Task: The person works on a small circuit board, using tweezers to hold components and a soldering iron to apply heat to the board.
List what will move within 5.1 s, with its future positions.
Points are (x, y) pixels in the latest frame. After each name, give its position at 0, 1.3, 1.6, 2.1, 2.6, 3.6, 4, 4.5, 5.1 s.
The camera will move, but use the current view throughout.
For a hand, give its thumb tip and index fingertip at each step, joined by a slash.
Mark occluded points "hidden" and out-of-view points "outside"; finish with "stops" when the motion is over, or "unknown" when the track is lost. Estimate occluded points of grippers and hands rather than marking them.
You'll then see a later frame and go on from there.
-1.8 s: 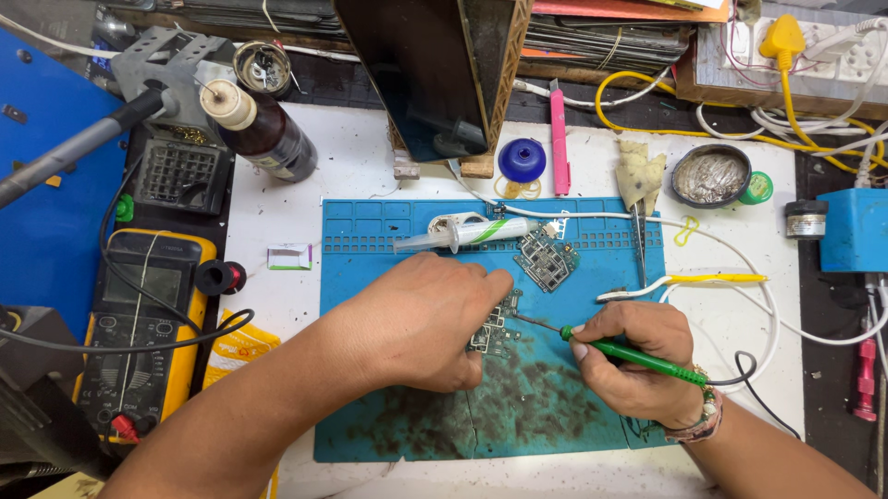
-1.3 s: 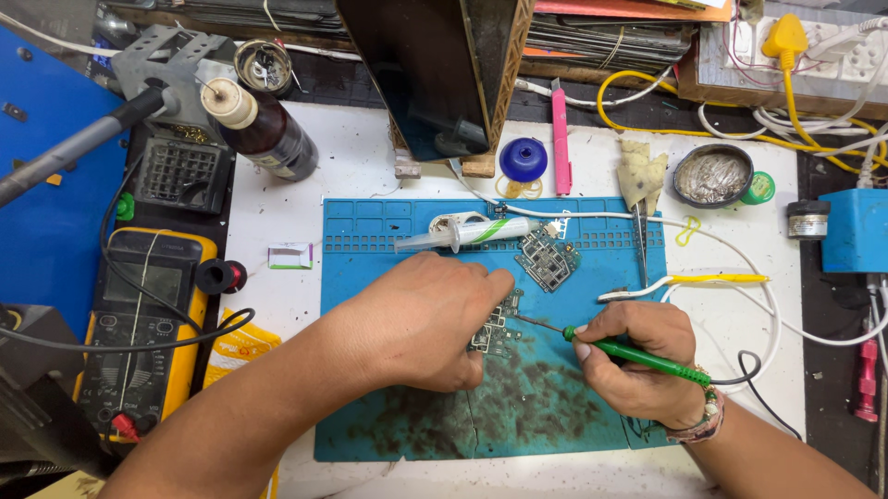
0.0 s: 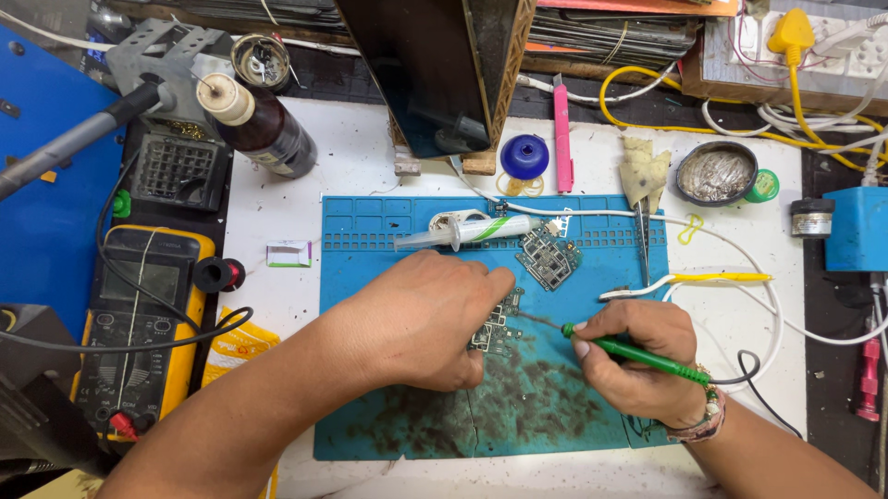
left hand: (470, 362)/(484, 303) (470, 361)/(482, 304) (471, 361)/(483, 303) (472, 362)/(484, 304) (490, 358)/(488, 300) stops

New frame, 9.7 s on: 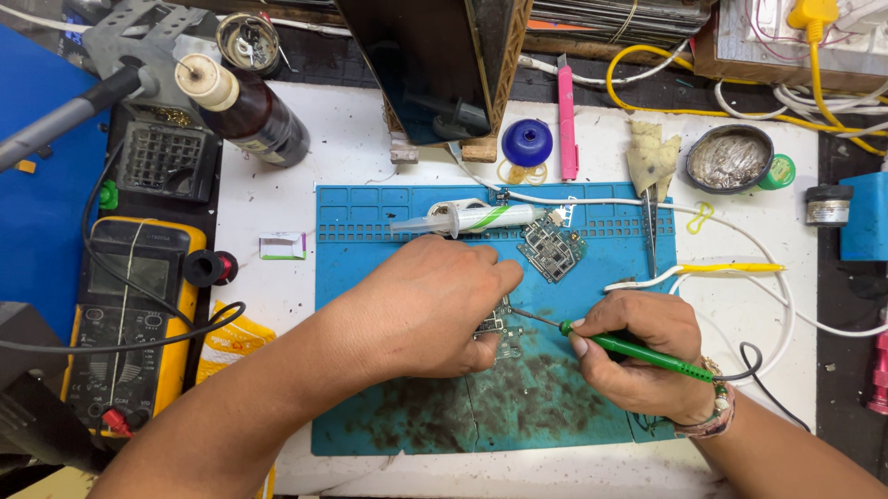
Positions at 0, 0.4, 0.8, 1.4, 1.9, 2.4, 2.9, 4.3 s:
green soldering iron: (619, 347) (616, 345) (627, 343) (615, 346) (614, 347) (616, 346) (625, 346) (622, 377)
left hand: (487, 346)/(487, 297) (487, 346)/(487, 296) (487, 346)/(486, 296) (485, 345)/(485, 296) (486, 345)/(486, 296) (487, 346)/(487, 296) (489, 343)/(487, 297) (484, 363)/(504, 304)
right hand: (580, 339)/(585, 332) (579, 340)/(584, 330) (584, 334)/(592, 327) (579, 340)/(584, 333) (578, 340)/(584, 333) (579, 340)/(586, 331) (589, 333)/(595, 325) (583, 367)/(589, 360)

